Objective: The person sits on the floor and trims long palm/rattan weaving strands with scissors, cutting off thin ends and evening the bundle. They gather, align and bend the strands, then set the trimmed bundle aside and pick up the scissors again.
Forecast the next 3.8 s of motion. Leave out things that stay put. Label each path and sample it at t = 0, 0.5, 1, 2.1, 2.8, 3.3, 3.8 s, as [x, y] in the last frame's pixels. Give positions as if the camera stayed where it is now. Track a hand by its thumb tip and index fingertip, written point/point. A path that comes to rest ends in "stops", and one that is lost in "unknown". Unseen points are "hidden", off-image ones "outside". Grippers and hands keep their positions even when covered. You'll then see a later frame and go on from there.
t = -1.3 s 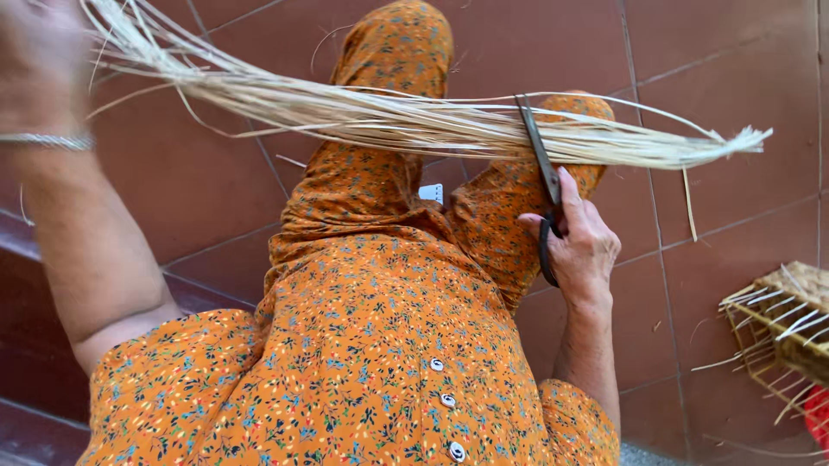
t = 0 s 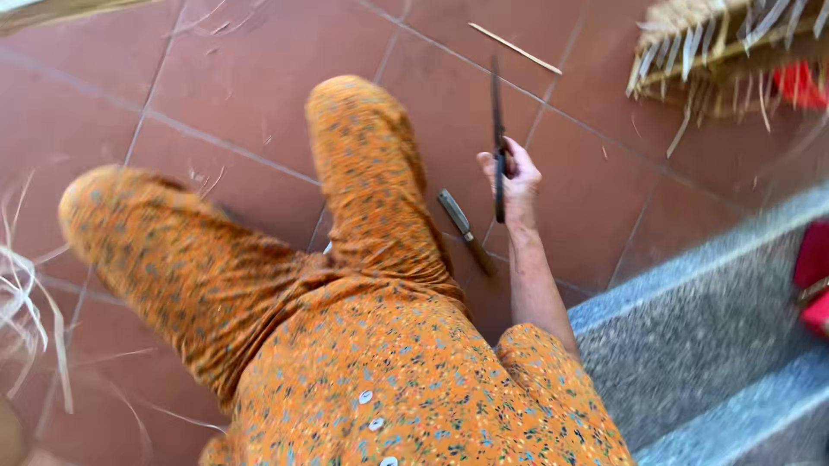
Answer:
bundle of pale weaving strands: [18, 300] [165, 104] outside outside outside outside outside
large black-handled scissors: [499, 149] [495, 231] [491, 234] [488, 174] outside outside outside
right hand: [479, 147]/[499, 127] [485, 233]/[508, 212] [483, 240]/[505, 218] [482, 156]/[502, 152] outside outside outside

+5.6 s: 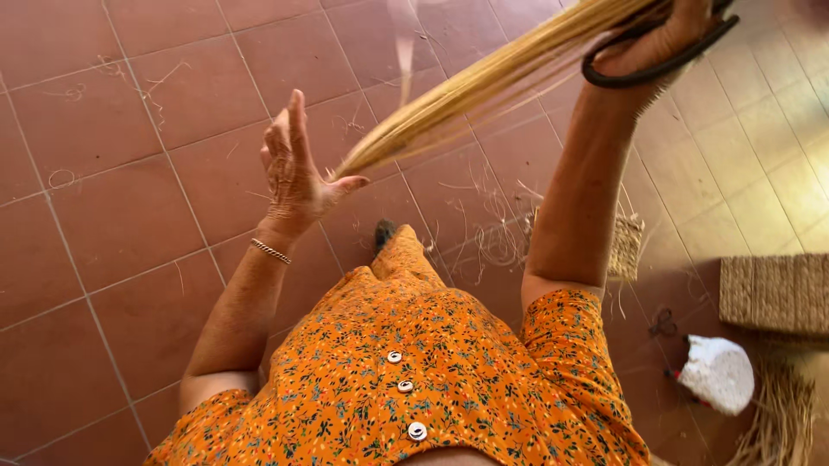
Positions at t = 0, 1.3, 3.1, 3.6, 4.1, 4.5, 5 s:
left hand: [368, 192]/[299, 101] outside outside outside outside outside outside

